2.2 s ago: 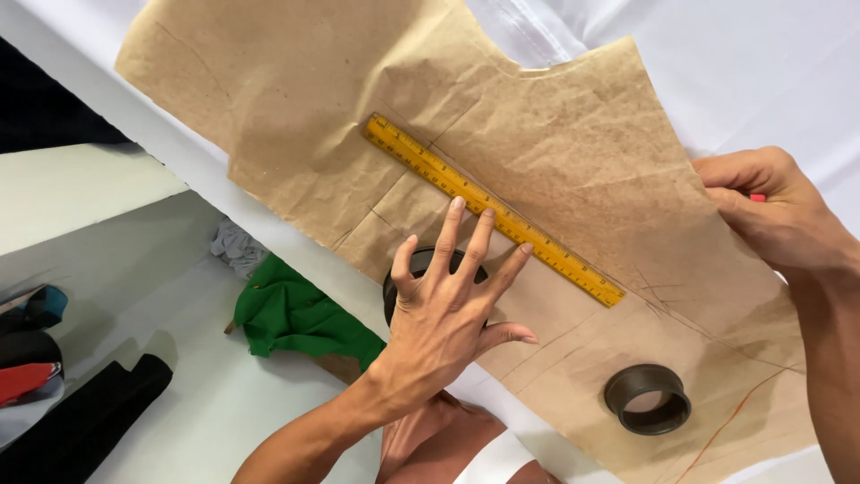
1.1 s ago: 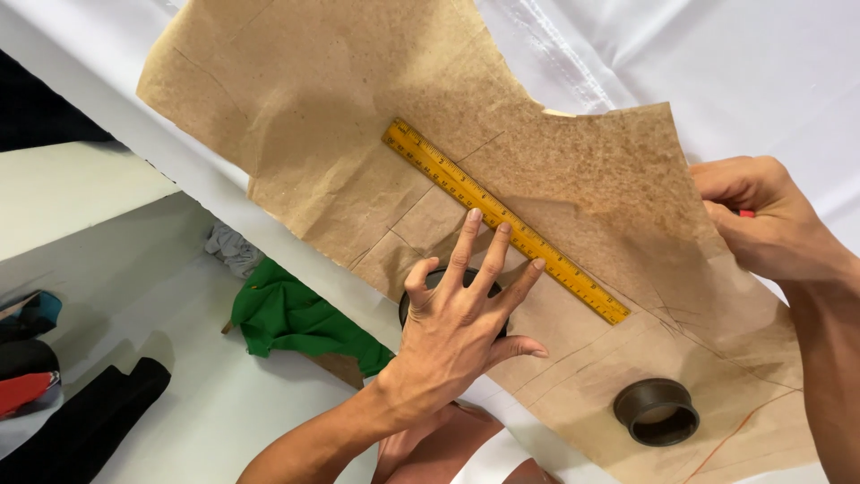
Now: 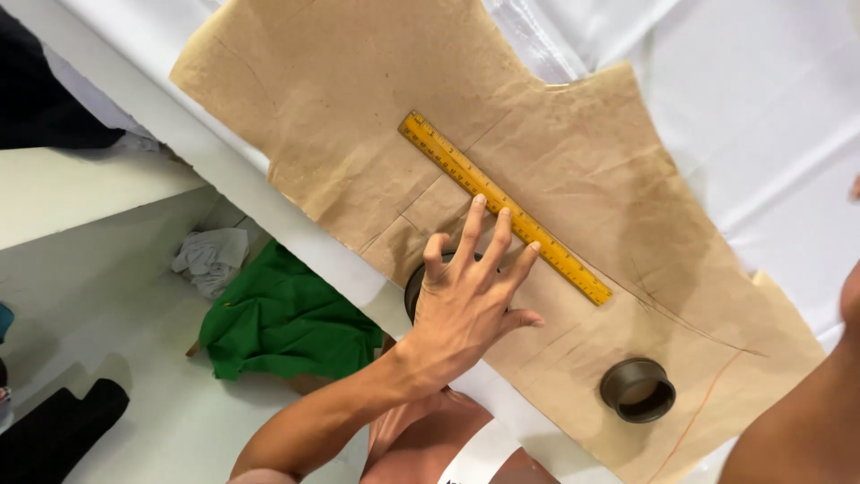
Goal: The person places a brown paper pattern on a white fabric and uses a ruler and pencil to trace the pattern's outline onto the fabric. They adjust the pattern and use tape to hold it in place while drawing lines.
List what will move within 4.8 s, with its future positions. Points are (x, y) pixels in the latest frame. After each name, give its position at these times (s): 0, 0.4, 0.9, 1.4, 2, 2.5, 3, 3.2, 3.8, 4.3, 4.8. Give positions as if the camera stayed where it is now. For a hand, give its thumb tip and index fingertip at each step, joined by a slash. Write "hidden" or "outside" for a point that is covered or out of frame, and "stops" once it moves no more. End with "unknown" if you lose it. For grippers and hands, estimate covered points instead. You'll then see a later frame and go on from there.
yellow ruler: (504, 207) (511, 210) (619, 225) (645, 188) (635, 187) (503, 206) (458, 263) (443, 261) (451, 202) (449, 189) (455, 184)
yellow pencil with red eraser: (641, 210) (614, 242) (640, 292) (662, 251) (579, 457) (527, 470) (376, 346) (327, 252) (173, 155) (187, 146) (176, 136)
left hand: (547, 317)/(534, 243) (569, 421)/(581, 400) (447, 441)/(449, 430) (291, 286)/(313, 263) (533, 226)/(584, 220) (411, 225)/(449, 233) (336, 374)/(383, 339) (300, 284)/(324, 281) (232, 194)/(202, 200) (255, 197)/(213, 197) (247, 190)/(206, 188)

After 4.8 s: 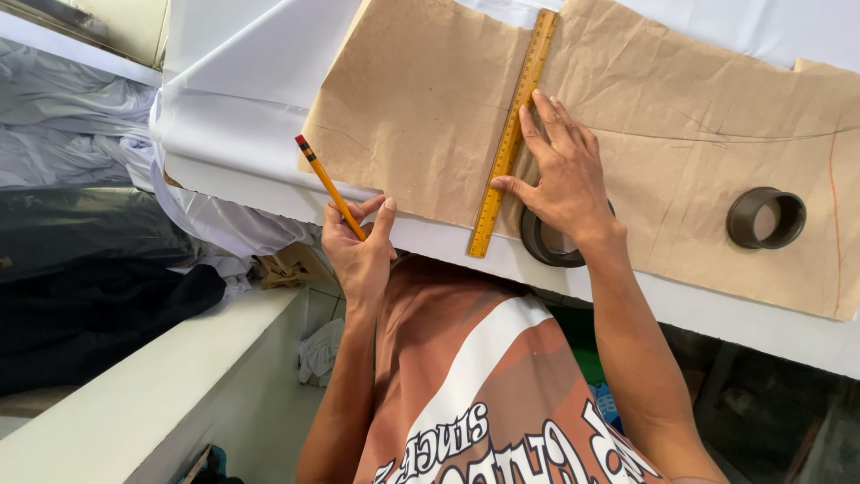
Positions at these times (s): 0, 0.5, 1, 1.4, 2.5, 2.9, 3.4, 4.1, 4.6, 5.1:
yellow pencil with red eraser: (332, 190) (346, 176) (367, 161) (357, 145) hidden hidden hidden hidden hidden hidden
left hand: (387, 203)/(361, 217) (393, 215)/(373, 206) (420, 176)/(398, 186) (367, 142)/(384, 168) (345, 136)/(334, 126) (337, 161)/(329, 155) (339, 171)/(334, 167) (354, 184)/(349, 182) (362, 189)/(358, 188) (385, 182)/(377, 181)

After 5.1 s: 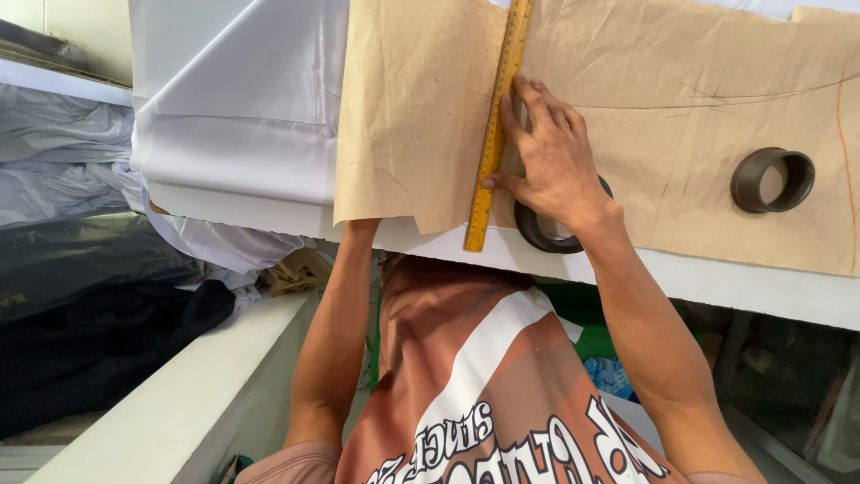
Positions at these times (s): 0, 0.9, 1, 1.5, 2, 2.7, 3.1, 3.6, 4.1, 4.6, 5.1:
yellow ruler: (497, 117) (497, 117) (497, 117) (495, 121) (534, 96) (527, 98) stops
yellow pencil with red eraser: hidden (395, 234) (394, 239) (392, 266) (303, 296) (308, 317) (484, 232) (665, 243) (586, 198) (587, 197) (823, 80)
large black ring: (562, 211) (562, 211) (562, 211) (562, 211) (562, 211) (562, 211) (562, 211) (562, 211) (557, 206) (564, 216) (734, 117)
left hand: (370, 185)/(362, 185) (436, 222)/(428, 229) (435, 235)/(422, 246) (415, 263)/(430, 253) (332, 270)/(337, 251) (283, 332)/(211, 347) (420, 240)/(449, 183) (520, 202)/(523, 190) (544, 171)/(581, 157) (553, 170)/(575, 149) (600, 180)/(576, 147)
right hand: (482, 184)/(502, 100) (479, 185)/(502, 99) (480, 186)/(502, 100) (480, 188)/(498, 101) (512, 156)/(543, 77) (402, 337)/(379, 249) (518, 266)/(498, 244) (642, 260)/(661, 241) (549, 265)/(611, 173) (557, 265)/(623, 180) (722, 177)/(827, 67)

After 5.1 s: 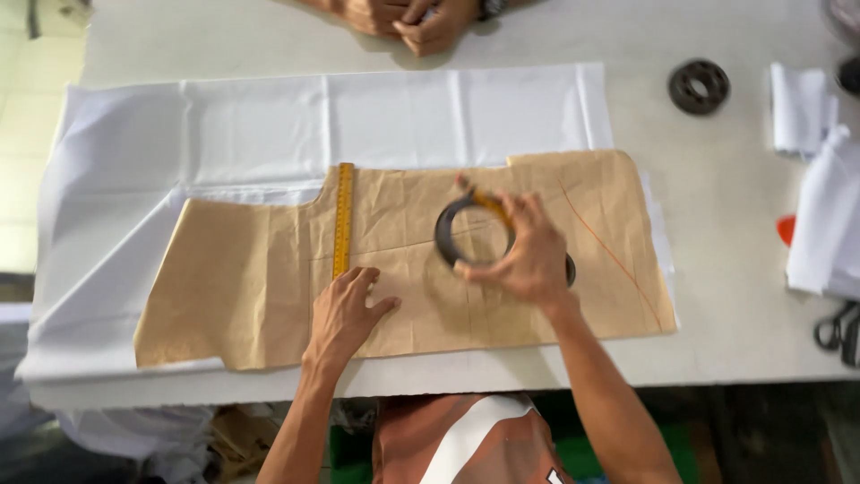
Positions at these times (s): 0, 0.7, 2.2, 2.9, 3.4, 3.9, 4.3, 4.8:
yellow ruler: (341, 242) (341, 242) (406, 259) (692, 254) (667, 238) (647, 219) (530, 238) (529, 238)
yellow pencil with red eraser: (492, 204) (464, 95) (416, 271) hidden hidden (655, 256) (562, 249) (559, 252)
brown paper pattern: (410, 266) (410, 266) (393, 273) (540, 242) (601, 257) (482, 271) (450, 249) (477, 253)
large black ring: (474, 234) (455, 122) stops
small dark ring: (564, 269) (564, 269) (564, 269) (564, 269) (564, 269) (564, 269) (564, 269) (546, 270)
left hand: (398, 299)/(378, 278) (407, 295)/(380, 282) (169, 305)/(155, 295) (710, 284)/(719, 266) (636, 247)/(640, 236) (305, 309)/(289, 309) (241, 310)/(227, 313) (328, 292)/(290, 275)
right hand: (462, 279)/(495, 196) (438, 148)/(470, 85) (411, 295)/(412, 294) (698, 286)/(684, 266) (661, 279)/(663, 286) (634, 276)/(637, 271) (529, 293)/(567, 241) (528, 292)/(565, 248)

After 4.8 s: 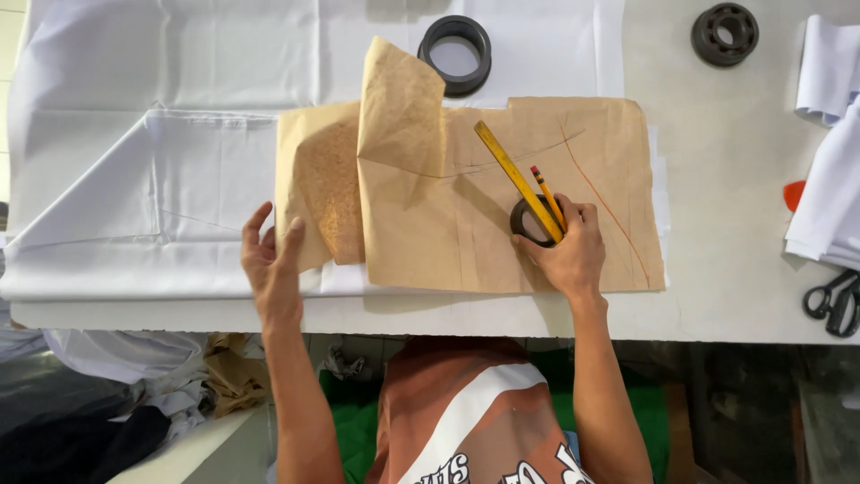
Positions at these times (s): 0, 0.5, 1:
yellow ruler: (521, 186) (530, 181) (745, 174)
yellow pencil with red eraser: (551, 202) (558, 200) (723, 223)
brown paper pattern: (464, 195) (482, 205) (610, 148)
small dark ring: (536, 221) (539, 218) (674, 234)
left hand: (304, 222)/(266, 203) (419, 235)/(358, 220) (660, 205)/(637, 155)
right hand: (514, 241)/(558, 198) (516, 237)/(557, 202) (658, 241)/(699, 224)

